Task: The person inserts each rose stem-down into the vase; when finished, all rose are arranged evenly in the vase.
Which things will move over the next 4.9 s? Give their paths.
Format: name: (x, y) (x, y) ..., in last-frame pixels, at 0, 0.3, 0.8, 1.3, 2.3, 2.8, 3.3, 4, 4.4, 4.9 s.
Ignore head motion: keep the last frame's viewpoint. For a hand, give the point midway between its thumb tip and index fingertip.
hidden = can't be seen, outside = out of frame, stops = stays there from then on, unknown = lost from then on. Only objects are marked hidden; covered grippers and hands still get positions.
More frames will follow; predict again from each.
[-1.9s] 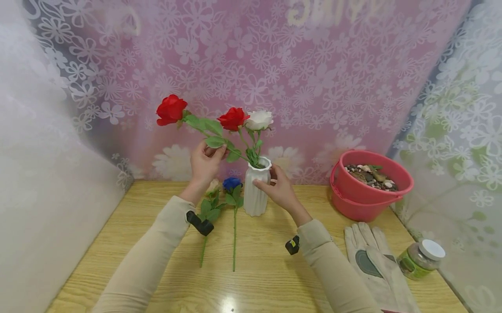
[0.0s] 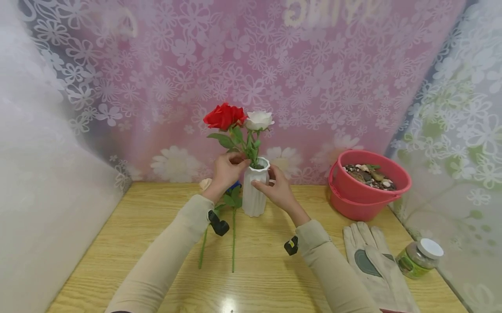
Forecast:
large red rose: (221, 116) (219, 116) (228, 122) (232, 131) (232, 132) stops
left hand: (254, 159) (251, 155) (252, 153) (255, 160) (254, 163) (238, 178) (222, 194) (215, 210) (213, 213) (210, 215)

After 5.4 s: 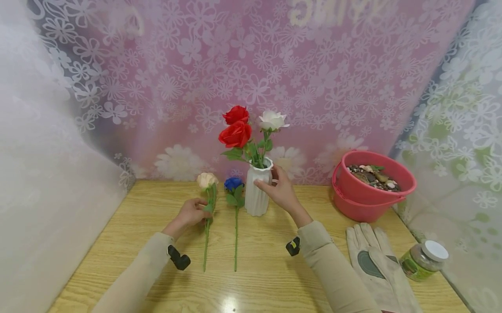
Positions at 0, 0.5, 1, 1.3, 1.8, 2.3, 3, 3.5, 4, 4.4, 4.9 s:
peach rose: (206, 181) (199, 166) (180, 150) (170, 146) (156, 142) (146, 136) (147, 134) (166, 133) (185, 127) (203, 129) (220, 130)
left hand: (216, 209) (216, 195) (212, 176) (210, 168) (205, 157) (199, 145) (203, 139) (220, 141) (235, 143) (243, 147) (252, 152)

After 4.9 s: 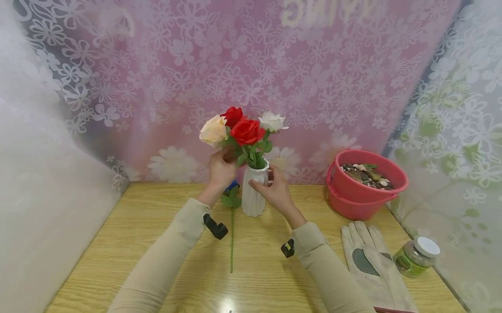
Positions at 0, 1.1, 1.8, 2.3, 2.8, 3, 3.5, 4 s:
peach rose: (213, 131) (235, 134) (231, 136) stops
left hand: (246, 153) (257, 158) (256, 165) (253, 165) (239, 182) (236, 189) (235, 204) (238, 216)

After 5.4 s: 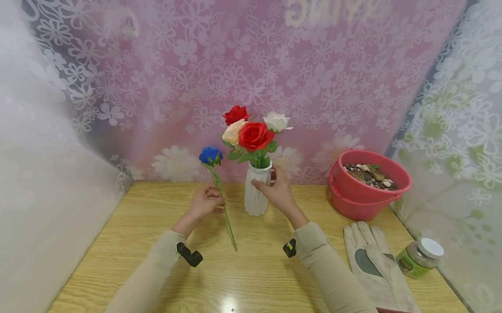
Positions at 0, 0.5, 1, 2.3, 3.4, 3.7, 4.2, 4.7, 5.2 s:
blue rose: (210, 156) (182, 136) (157, 123) (147, 121) (181, 116) (203, 112) (212, 110) (226, 113) (226, 118)
left hand: (228, 194) (217, 176) (209, 162) (213, 144) (237, 146) (249, 150) (254, 151) (256, 154) unknown

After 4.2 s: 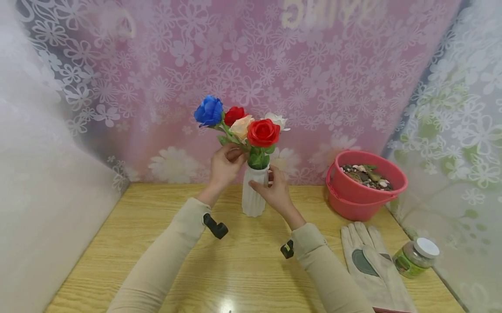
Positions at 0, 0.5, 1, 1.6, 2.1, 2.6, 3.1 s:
blue rose: (209, 111) (223, 115) (222, 119) (222, 125) (229, 137) stops

